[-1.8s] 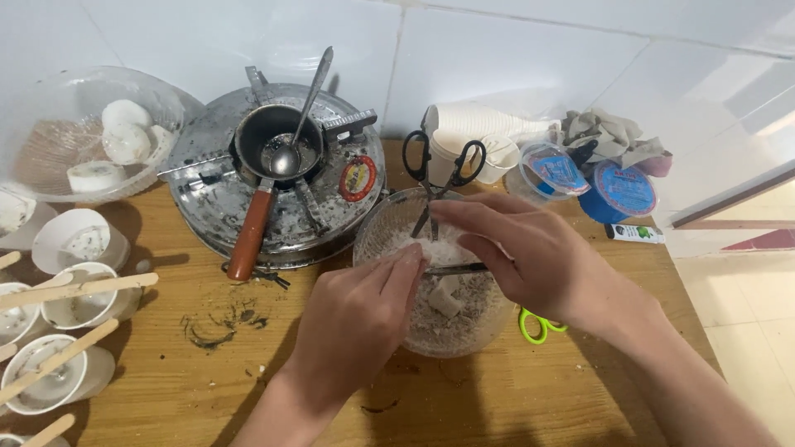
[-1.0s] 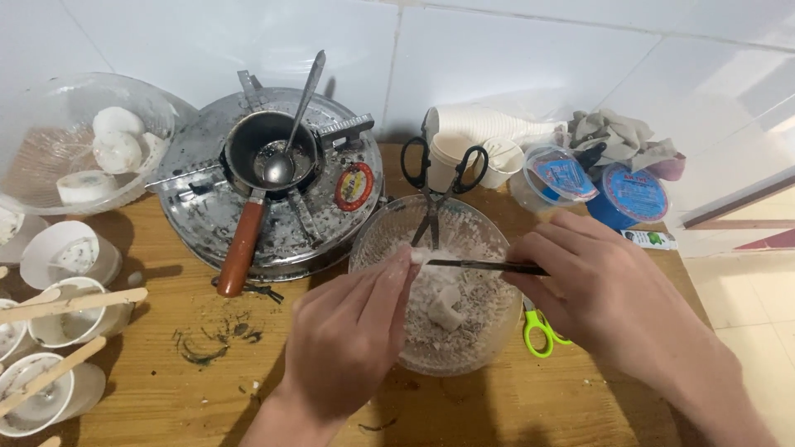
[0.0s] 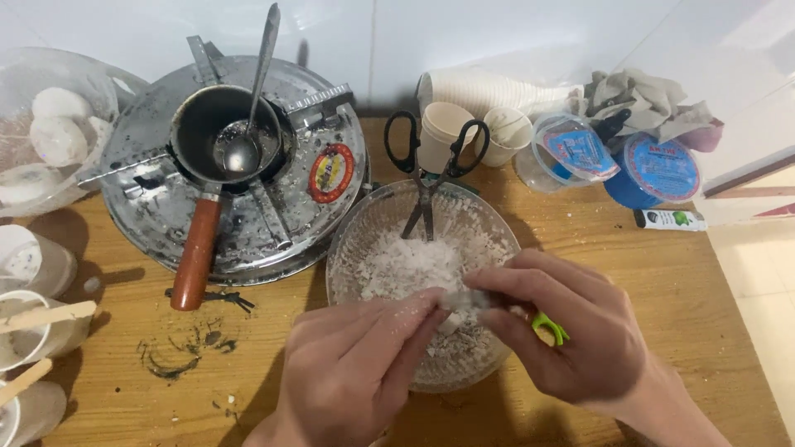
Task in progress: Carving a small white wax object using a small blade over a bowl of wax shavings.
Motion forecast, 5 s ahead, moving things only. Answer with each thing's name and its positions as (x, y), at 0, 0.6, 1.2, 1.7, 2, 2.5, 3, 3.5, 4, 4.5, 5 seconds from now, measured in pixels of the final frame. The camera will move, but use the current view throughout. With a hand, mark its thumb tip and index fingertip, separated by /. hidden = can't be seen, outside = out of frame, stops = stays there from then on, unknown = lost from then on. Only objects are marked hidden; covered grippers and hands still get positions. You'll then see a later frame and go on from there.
small metal blade: (475, 299) (462, 324) (454, 320) (453, 314) (460, 316) (455, 317) (462, 305) (458, 315) (457, 303) (457, 312) (457, 303)
left hand: (443, 314)/(437, 302) (432, 326)/(436, 303) (433, 321)/(435, 300) (448, 320)/(439, 308) (436, 313)/(433, 297) (438, 319)/(436, 302) (448, 316)/(443, 308) (440, 319)/(441, 303) (448, 315)/(441, 308) (437, 316)/(438, 300) (457, 318)/(446, 309)
right hand: (492, 318)/(470, 278) (476, 332)/(453, 282) (471, 324)/(449, 286) (471, 317)/(447, 287) (478, 323)/(449, 280) (473, 322)/(446, 280) (482, 318)/(448, 283) (476, 326)/(445, 282) (483, 317)/(447, 283) (479, 325)/(445, 282) (478, 318)/(450, 286)

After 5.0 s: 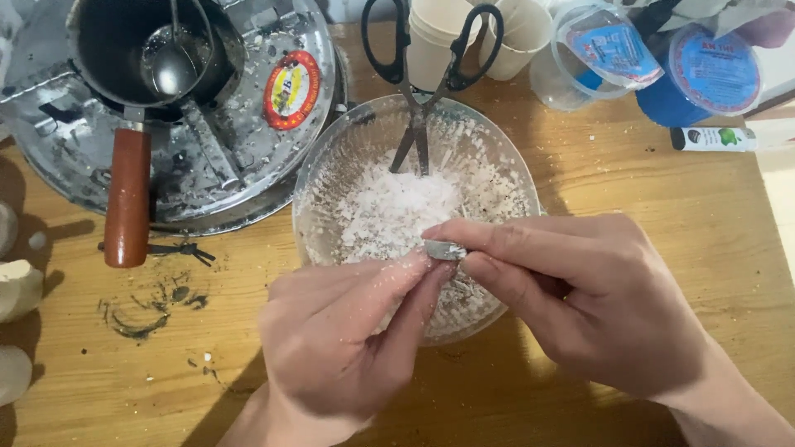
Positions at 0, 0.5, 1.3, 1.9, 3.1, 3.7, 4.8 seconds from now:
small white wax piece: (435, 247) (442, 246) (438, 235) (440, 240) (442, 252) (441, 249) (454, 265)
small metal blade: (450, 251) (451, 262) (448, 251) (454, 256) (447, 262) (450, 265) (463, 278)
left hand: (449, 269)/(434, 260) (427, 267)/(424, 245) (424, 260)/(419, 232) (435, 263)/(434, 235) (432, 276)/(431, 278) (418, 272)/(426, 241) (430, 280)/(438, 258)
right hand: (475, 268)/(441, 230) (477, 278)/(435, 220) (470, 268)/(435, 207) (483, 269)/(445, 213) (472, 271)/(437, 225) (477, 277)/(434, 224) (492, 292)/(438, 230)

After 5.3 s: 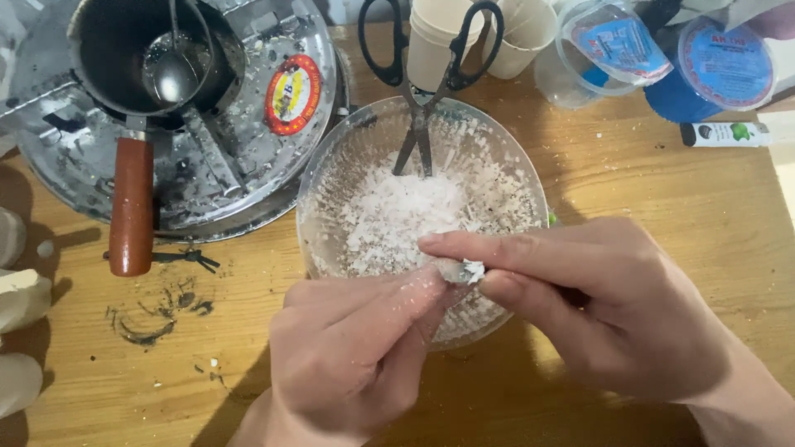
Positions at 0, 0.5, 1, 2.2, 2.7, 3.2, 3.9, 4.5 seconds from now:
small white wax piece: (452, 266) (459, 267) (454, 260) (455, 259) (457, 261) (455, 262) (418, 225) (478, 270)
small metal blade: (467, 273) (467, 279) (465, 269) (472, 270) (470, 271) (509, 227) (518, 233) (595, 254)
clear bowl of wax shavings: (422, 222) (422, 222) (422, 222) (422, 222) (422, 222) (422, 222) (426, 228) (452, 262)
left hand: (441, 291)/(441, 281) (435, 287)/(439, 267) (434, 284)/(438, 264) (437, 281)/(439, 259) (437, 288)/(434, 266) (440, 280)/(441, 251) (419, 250)/(422, 232) (470, 293)/(466, 264)
right hand: (494, 288)/(438, 242) (497, 293)/(440, 234) (503, 282)/(437, 230) (514, 282)/(437, 224) (504, 281)/(436, 233) (531, 240)/(454, 216) (497, 270)/(538, 249) (505, 278)/(495, 265)

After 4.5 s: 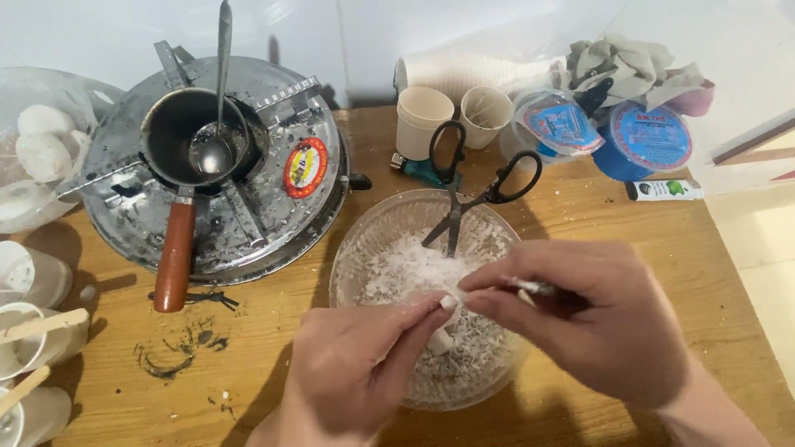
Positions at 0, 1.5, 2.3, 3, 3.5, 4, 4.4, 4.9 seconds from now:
small white wax piece: (447, 302) (462, 285) (437, 301) (436, 293) (440, 301) (437, 302) (441, 303) (445, 304)
small metal blade: (532, 287) (544, 240) (512, 267) (488, 272) (445, 313) (436, 311) (447, 311) (445, 315)
left hand: (442, 320)/(437, 297) (438, 326)/(449, 279) (457, 320)/(431, 286) (433, 313)/(427, 288) (427, 324)/(426, 318) (429, 322)/(422, 323) (431, 329)/(425, 311) (426, 331)/(427, 315)
right hand: (467, 307)/(460, 297) (487, 285)/(481, 290) (456, 302)/(450, 310) (502, 289)/(450, 252) (463, 318)/(427, 275) (455, 318)/(421, 282) (470, 322)/(425, 277) (467, 324)/(420, 278)

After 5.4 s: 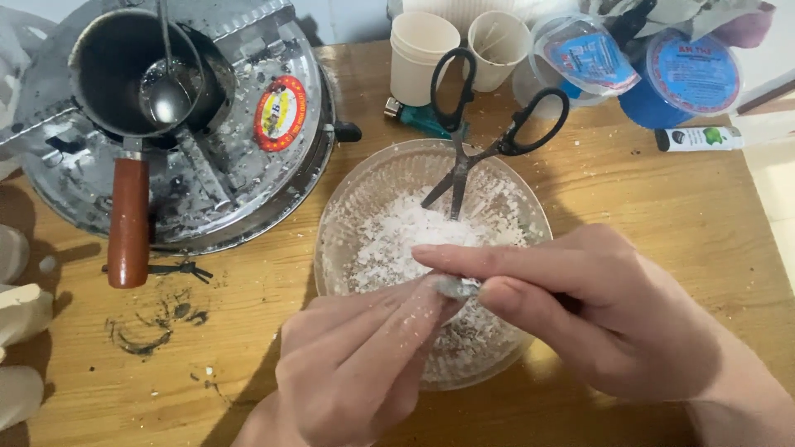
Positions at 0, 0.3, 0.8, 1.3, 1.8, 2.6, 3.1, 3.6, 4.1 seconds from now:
small white wax piece: (452, 283) (456, 287) (458, 286) (465, 302) (462, 298) (471, 314) (479, 320) (473, 316) (480, 319)
small metal blade: (461, 289) (463, 300) (463, 290) (479, 312) (469, 308) (485, 322) (493, 330) (483, 326) (491, 328)
left hand: (441, 309)/(439, 294) (430, 318)/(433, 299) (437, 325)/(442, 303) (427, 328)/(446, 304) (426, 337)/(434, 305) (426, 355)/(447, 310) (433, 367)/(457, 315) (426, 354)/(451, 309) (430, 354)/(458, 312)
right hand: (496, 296)/(425, 250) (495, 306)/(429, 248) (500, 292)/(424, 260) (516, 308)/(432, 266) (500, 306)/(424, 260) (523, 313)/(426, 271) (530, 319)/(436, 278) (523, 319)/(434, 274) (533, 318)/(440, 282)

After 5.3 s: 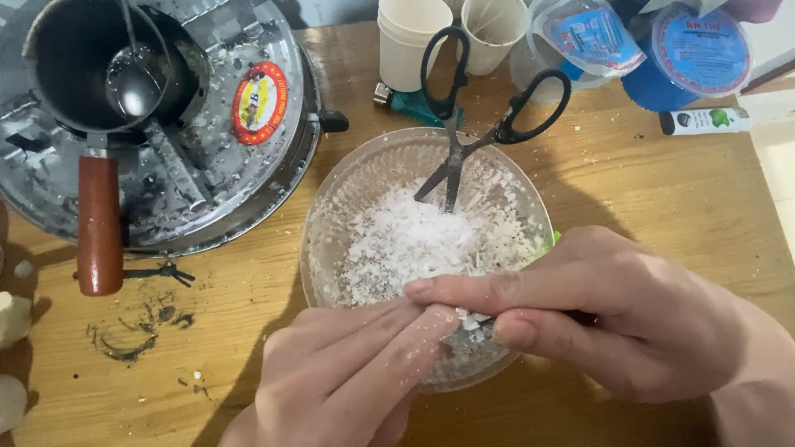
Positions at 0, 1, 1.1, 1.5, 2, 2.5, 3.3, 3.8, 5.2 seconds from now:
small white wax piece: (467, 319) (468, 307) (469, 319) (478, 331) (481, 329) (484, 335) (478, 337) (476, 331) (461, 309)
small metal blade: (476, 330) (483, 317) (488, 319) (495, 338) (494, 334) (499, 342) (488, 347) (480, 345) (457, 320)
left hand: (420, 368)/(445, 317) (447, 339)/(449, 318) (449, 346)/(451, 316) (434, 350)/(456, 321) (453, 350)/(463, 317) (449, 353)/(461, 326) (449, 353)/(456, 329) (459, 347)/(455, 319) (449, 319)/(436, 272)
right hand: (515, 330)/(423, 283) (527, 313)/(427, 279) (531, 317)/(432, 282) (535, 325)/(434, 287) (532, 326)/(434, 288) (531, 330)/(432, 292) (522, 337)/(424, 294) (514, 332)/(422, 293) (497, 319)/(454, 321)

